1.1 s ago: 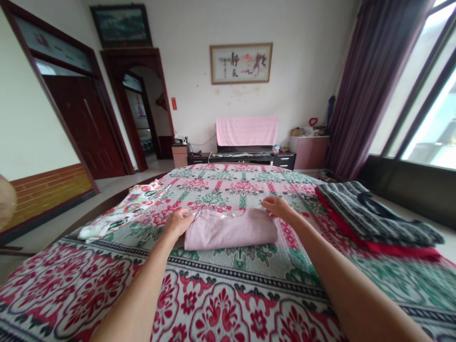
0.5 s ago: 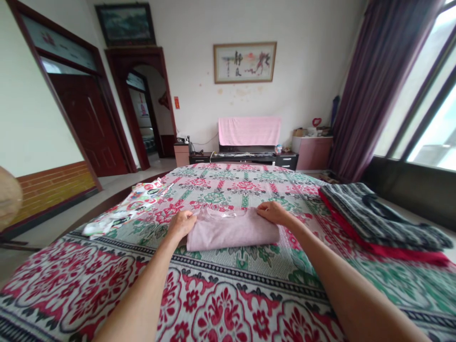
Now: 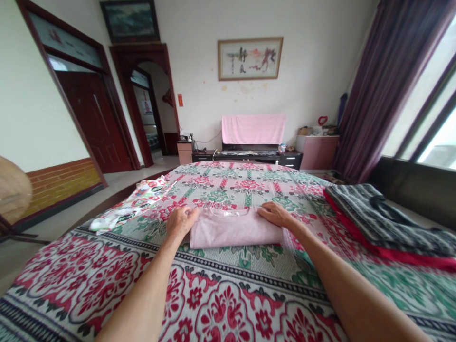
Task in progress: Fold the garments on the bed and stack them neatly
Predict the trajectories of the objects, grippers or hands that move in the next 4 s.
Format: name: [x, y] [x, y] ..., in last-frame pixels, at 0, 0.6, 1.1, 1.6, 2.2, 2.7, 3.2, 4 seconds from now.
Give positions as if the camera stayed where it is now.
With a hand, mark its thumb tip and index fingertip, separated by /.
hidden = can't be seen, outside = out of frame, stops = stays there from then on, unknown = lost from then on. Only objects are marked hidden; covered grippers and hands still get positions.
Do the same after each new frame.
pale pink shirt: [235, 228] [235, 228] [241, 227] [242, 230] [239, 230] [240, 230] [241, 229] [318, 201]
left hand: [197, 210]/[192, 212] [202, 213]/[199, 216] [207, 208]/[207, 212] [209, 209]/[206, 209] [211, 217]/[206, 201] [211, 218]/[207, 221] [212, 219]/[206, 224] [290, 170]/[291, 170]
right hand: [259, 211]/[263, 217] [262, 211]/[261, 211] [277, 208]/[278, 210] [278, 215]/[274, 212] [283, 232]/[276, 211] [273, 218]/[278, 225] [277, 220]/[275, 221] [373, 223]/[367, 223]

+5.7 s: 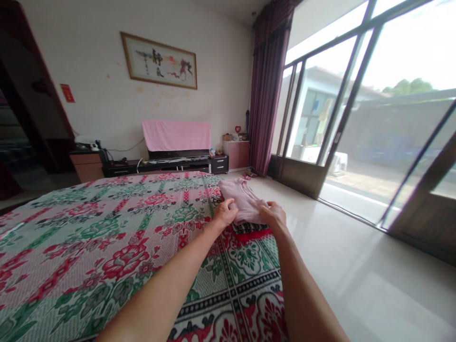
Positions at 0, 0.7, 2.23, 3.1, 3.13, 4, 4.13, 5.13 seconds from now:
white cartoon-print T-shirt: outside outside outside outside outside [38, 288] [22, 295] [38, 282]
left hand: [236, 210]/[234, 200] [138, 249]/[146, 246] outside outside outside outside outside outside

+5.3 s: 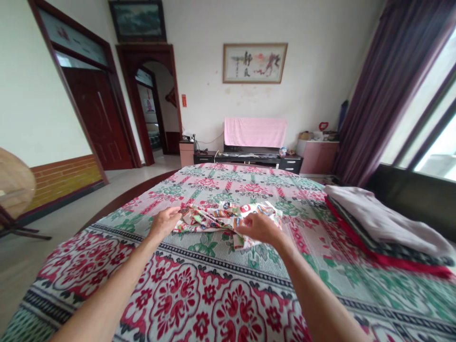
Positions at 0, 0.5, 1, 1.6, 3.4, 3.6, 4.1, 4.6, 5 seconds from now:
white cartoon-print T-shirt: [227, 219] [231, 219] [238, 219] [226, 212] [250, 141] [251, 174] [250, 266] [241, 201] [244, 217]
left hand: [181, 214]/[181, 209] [189, 220]/[189, 210] [199, 217]/[202, 207] [190, 196]/[192, 197] unknown
right hand: [242, 229]/[247, 230] [269, 227]/[264, 229] [272, 236]/[271, 239] [267, 203]/[262, 205] outside [408, 1]/outside [316, 225]/[310, 227] [267, 165]/[274, 153] [289, 215]/[286, 216]

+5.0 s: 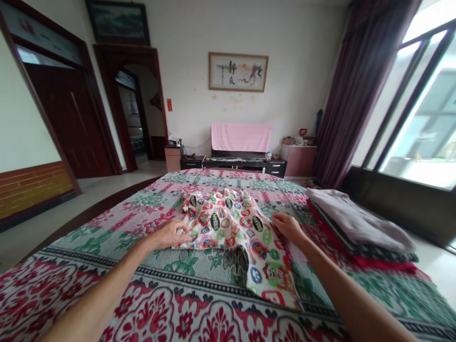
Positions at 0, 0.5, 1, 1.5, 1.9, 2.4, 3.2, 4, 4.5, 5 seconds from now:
left hand: [187, 237]/[187, 234] [173, 238]/[176, 239] [169, 250]/[168, 255] [174, 248]/[171, 247] [171, 235]/[168, 241] [179, 218]/[175, 222] [173, 219]/[175, 214] [165, 255]/[170, 257] [163, 256]/[172, 256] [159, 256]/[170, 256]
right hand: [273, 220]/[271, 222] [273, 235]/[268, 231] [270, 222]/[272, 228] [275, 217]/[275, 222] [273, 221]/[272, 220] [274, 221]/[273, 222] [275, 221]/[273, 221] [248, 281]/[256, 275] [244, 276]/[248, 274] [272, 283]/[267, 289]

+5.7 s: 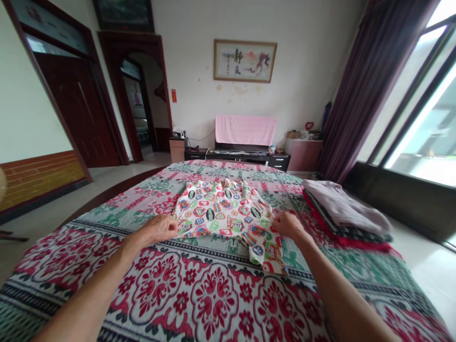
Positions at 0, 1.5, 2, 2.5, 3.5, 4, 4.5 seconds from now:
white cartoon-print T-shirt: [223, 213] [222, 204] stops
left hand: [174, 233]/[172, 237] [243, 213]/[244, 217] [194, 220]/[191, 218] [179, 224]/[175, 225] [175, 214]/[180, 211] stops
right hand: [275, 223]/[276, 229] [271, 220]/[268, 223] [260, 202]/[260, 201] [251, 199]/[249, 198] [256, 199]/[250, 192] [253, 190]/[255, 190] [248, 189]/[246, 186]

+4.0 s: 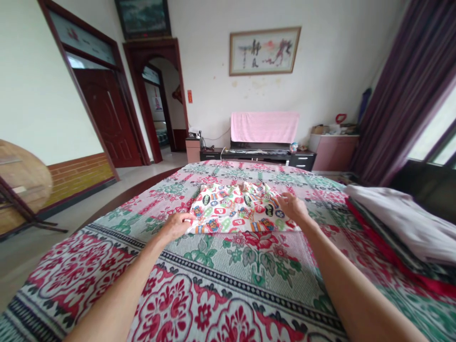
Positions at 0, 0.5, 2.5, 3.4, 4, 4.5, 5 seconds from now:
white cartoon-print T-shirt: [240, 210] [239, 210] [240, 217] [242, 231] [246, 232] stops
left hand: [188, 224]/[195, 219] [188, 223]/[196, 219] [186, 222]/[189, 214] [190, 231]/[190, 226] [190, 231]/[191, 224] [191, 231]/[192, 224] [181, 218]/[181, 220]
right hand: [279, 197]/[281, 196] [272, 195]/[270, 191] [305, 236]/[300, 234] [272, 208]/[272, 211] [271, 200]/[273, 202] unknown

